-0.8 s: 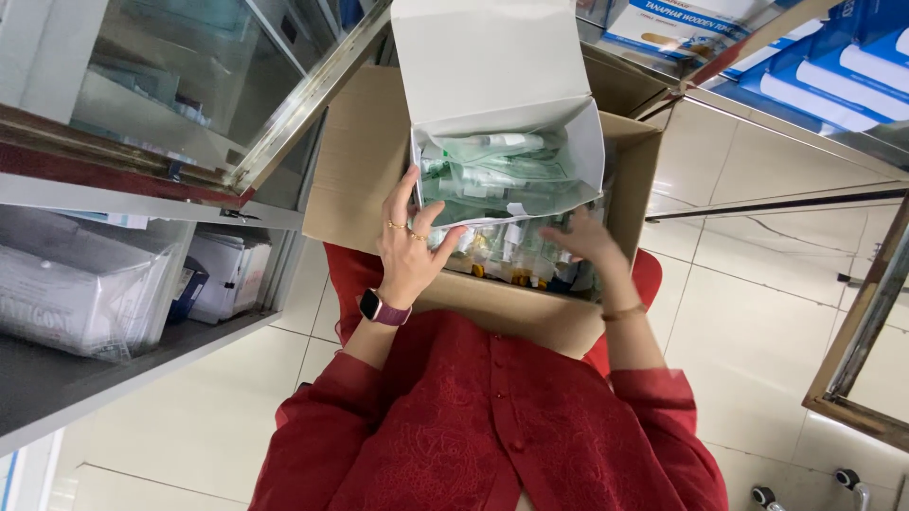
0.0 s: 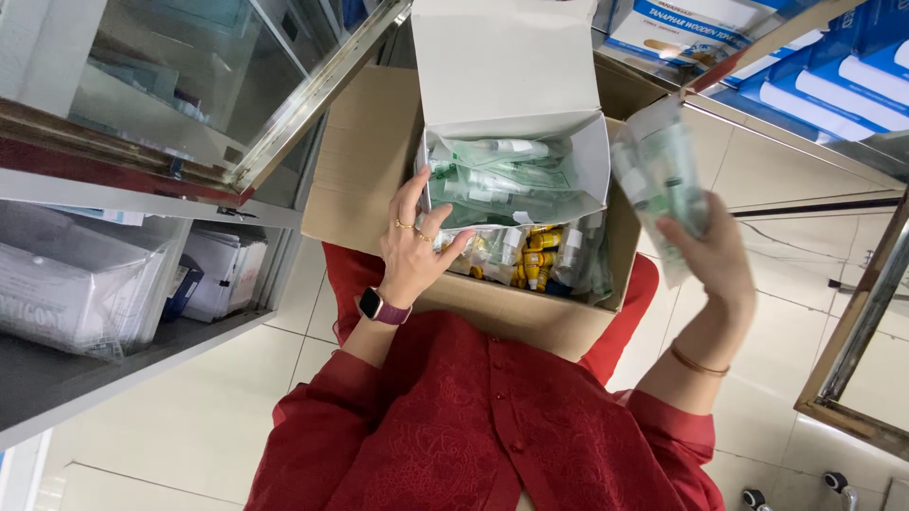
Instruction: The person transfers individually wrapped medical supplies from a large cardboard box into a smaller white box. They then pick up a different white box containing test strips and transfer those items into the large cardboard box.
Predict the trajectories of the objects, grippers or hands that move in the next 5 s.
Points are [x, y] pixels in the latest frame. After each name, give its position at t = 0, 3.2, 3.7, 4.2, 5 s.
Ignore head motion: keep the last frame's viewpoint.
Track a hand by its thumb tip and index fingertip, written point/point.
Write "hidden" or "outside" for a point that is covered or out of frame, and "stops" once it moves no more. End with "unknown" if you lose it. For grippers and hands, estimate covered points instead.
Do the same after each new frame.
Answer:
clear green-printed syringe packets: hidden [509, 175] [506, 178] [578, 173] [536, 196]
right hand: [660, 224]/[681, 201] [503, 235]/[520, 213] [504, 227]/[517, 217] [609, 243]/[614, 220] [615, 197]/[592, 161]

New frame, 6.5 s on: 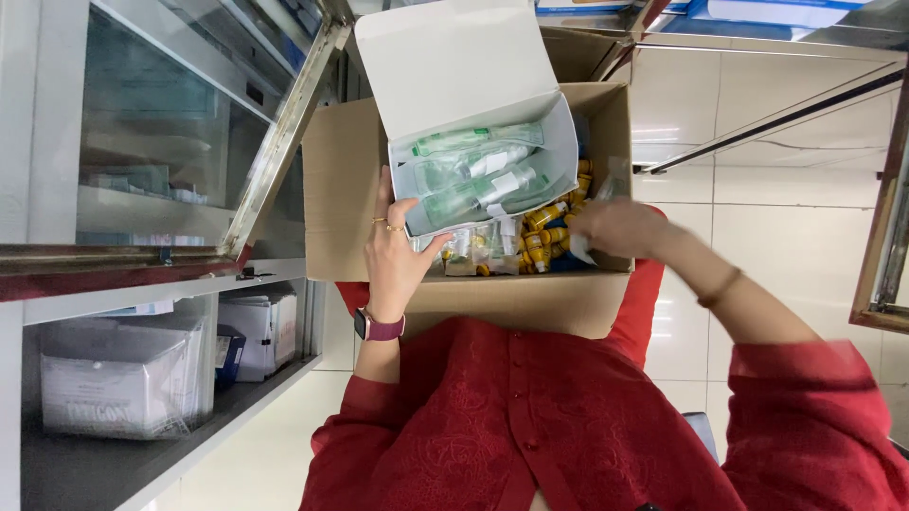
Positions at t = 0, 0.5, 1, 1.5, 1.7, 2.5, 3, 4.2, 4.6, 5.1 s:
white box with open lid: [480, 159] [469, 164] [496, 171] [685, 160] [690, 160] [708, 171] [681, 154] [692, 157] stops
clear green-printed syringe packet: [589, 227] [464, 186] [478, 194] hidden hidden hidden hidden hidden hidden hidden
clear green-printed syringe packet: hidden hidden hidden [455, 158] [454, 160] [783, 104] [669, 136] hidden hidden hidden
clear green-printed syringe packet: hidden hidden hidden hidden hidden [414, 145] [400, 148] [679, 136] stops
left hand: [447, 233]/[410, 201] [444, 235]/[406, 207] [445, 237]/[411, 221] [571, 189]/[564, 102] [488, 165]/[459, 142] [636, 120]/[663, 99] [436, 157]/[409, 141] [556, 143]/[552, 123] [497, 199]/[460, 164] [486, 187]/[455, 143]
right hand: [591, 244]/[583, 234] [485, 194]/[494, 144] [596, 177]/[595, 168] [792, 218]/[763, 215] [789, 222]/[763, 216] [795, 212]/[764, 213] [783, 209]/[754, 217] [793, 211]/[763, 214] stops

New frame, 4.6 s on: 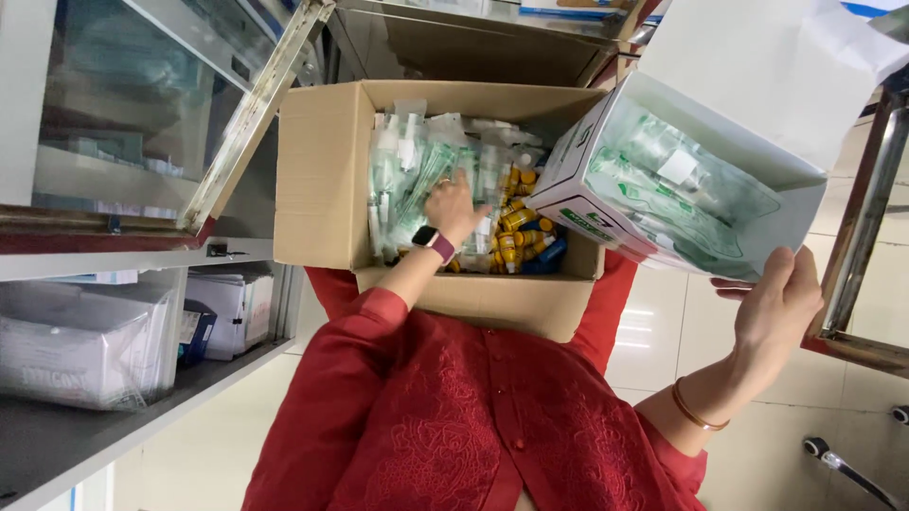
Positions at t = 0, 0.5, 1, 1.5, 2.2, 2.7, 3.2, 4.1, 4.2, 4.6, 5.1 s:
white box with open lid: [685, 177] [686, 177] [702, 185] [708, 185] [693, 188] [683, 183] [682, 179] [687, 178] [682, 179] [691, 184] [693, 181]
clear green-printed syringe packets: [476, 177] [471, 168] [757, 120] [729, 199] [695, 192] [695, 192] [695, 192] hidden hidden hidden hidden
clear green-printed syringe packet: hidden hidden hidden hidden hidden [479, 177] [530, 76] [683, 164] [683, 164] [683, 164] hidden
clear green-printed syringe packets: hidden hidden hidden hidden hidden [506, 141] [506, 141] [506, 141] [505, 145] [496, 129] [700, 205]
left hand: [490, 205]/[454, 167] [479, 192]/[451, 144] [670, 169]/[712, 92] [738, 185]/[797, 127] [685, 163]/[713, 149] [500, 198]/[477, 159] [496, 113]/[517, 92] [516, 176]/[534, 133] [515, 173]/[528, 148] [474, 123]/[483, 114] [637, 205]/[648, 191]

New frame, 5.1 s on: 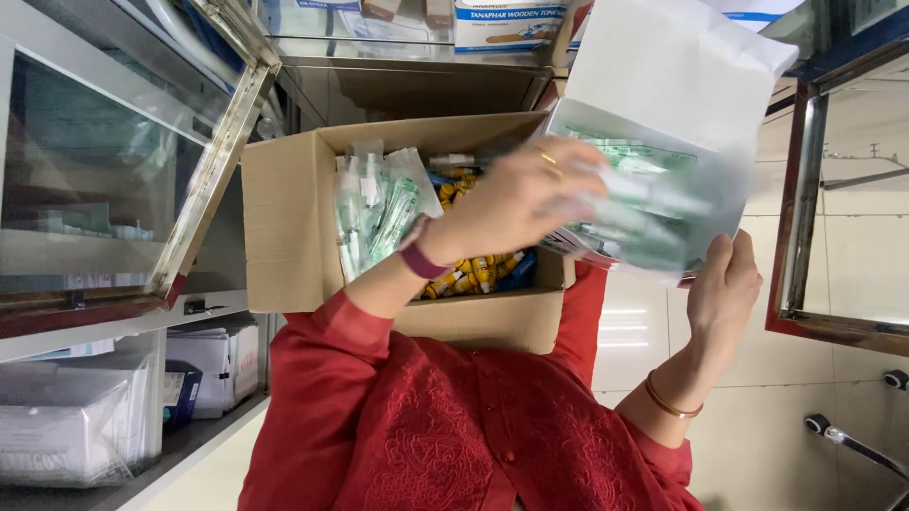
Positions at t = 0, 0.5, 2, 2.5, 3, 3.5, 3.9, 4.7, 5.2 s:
clear green-printed syringe packets: hidden hidden [692, 185] [629, 168] [629, 168] [629, 168] hidden hidden hidden
clear green-printed syringe packet: hidden hidden hidden hidden [412, 203] [550, 109] [670, 189] [631, 208] hidden
clear green-printed syringe packets: hidden hidden hidden hidden hidden hidden [351, 206] [368, 193] [569, 181]
left hand: [584, 211]/[592, 197] [618, 253]/[568, 209] [616, 157]/[654, 129] [604, 150]/[609, 113] [439, 240]/[424, 210] [499, 145]/[511, 102] [645, 197]/[680, 142] [379, 206]/[376, 180] [560, 198]/[520, 146]
right hand: [728, 238]/[706, 243] [729, 241]/[704, 244] [730, 242]/[706, 242] [729, 242]/[707, 243] [735, 242]/[718, 249] [723, 240]/[710, 255] [729, 249]/[717, 258] [732, 247]/[713, 256] [725, 240]/[705, 248]

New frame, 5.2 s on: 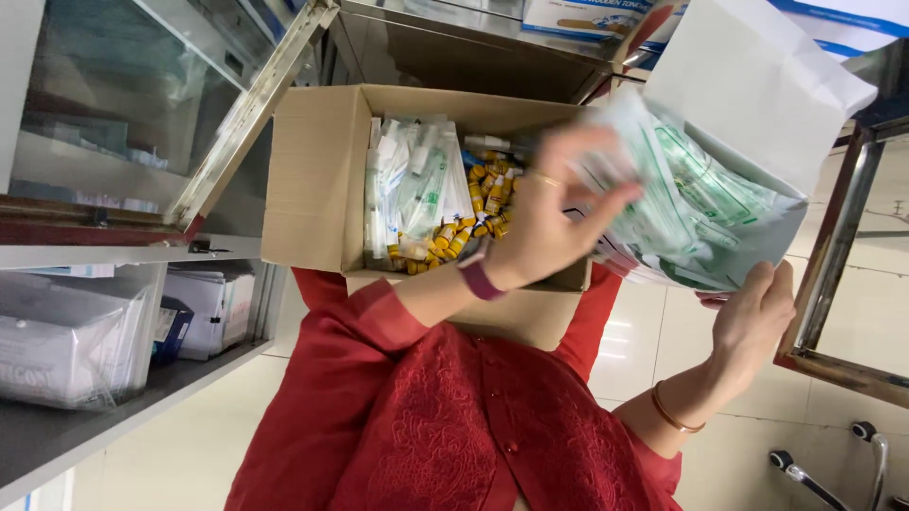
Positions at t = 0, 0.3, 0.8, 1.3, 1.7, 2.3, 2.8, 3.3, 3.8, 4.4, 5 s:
clear green-printed syringe packets: [642, 177] [665, 235] [665, 235] [665, 235] [665, 235] hidden hidden hidden hidden hidden hidden
clear green-printed syringe packet: hidden hidden [373, 198] [379, 172] [390, 169] [668, 223] [672, 228] [672, 228] [672, 228] hidden hidden
bunch of clear syringe packets: hidden hidden hidden hidden [423, 180] [423, 180] [423, 176] [424, 174] [515, 93] [711, 176] [704, 202]
left hand: [627, 194]/[597, 132] [660, 250]/[644, 218] [649, 307]/[616, 250] [414, 194]/[377, 153] [396, 196]/[386, 163] [620, 221]/[616, 218] [498, 127]/[490, 113] [430, 182]/[404, 143] [476, 136]/[475, 93] [705, 178]/[777, 137] [677, 225]/[734, 215]
right hand: [771, 265]/[745, 270] [772, 270]/[745, 271] [774, 276]/[752, 288] [771, 274]/[745, 269] stops

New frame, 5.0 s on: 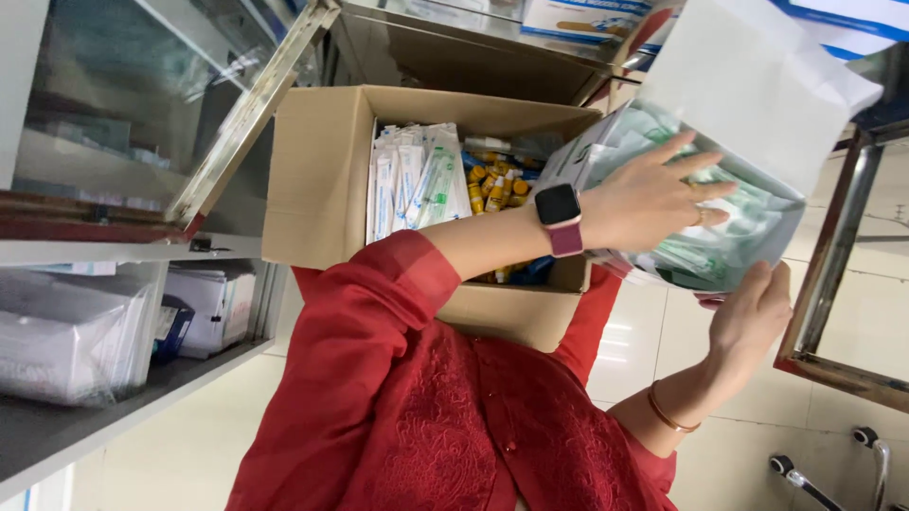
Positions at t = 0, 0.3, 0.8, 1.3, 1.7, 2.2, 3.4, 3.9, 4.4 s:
white box with open lid: [682, 196] [662, 197] [669, 196] [675, 197] [670, 196] [655, 194] [666, 202] [673, 193] [675, 198]
clear green-printed syringe packet: [439, 177] [441, 170] [444, 163] [731, 241] [676, 252] [662, 255] stops
clear wrapped syringe packet: hidden hidden [494, 146] [494, 146] [494, 146] hidden [746, 239] [707, 207] [698, 205]
left hand: [670, 222]/[726, 211] [533, 82]/[533, 56] [434, 198]/[427, 173] [659, 196]/[673, 203] [650, 241]/[640, 241] [507, 101]/[498, 104] [670, 209]/[697, 201] [633, 247]/[679, 219] [652, 229]/[660, 185]
right hand: [764, 264]/[740, 269] [762, 266]/[740, 279] [767, 268]/[746, 277] [761, 276]/[746, 276] [755, 260]/[733, 270] [753, 262]/[730, 257] [751, 258]/[731, 257] [758, 262]/[747, 250] [749, 263]/[773, 235]

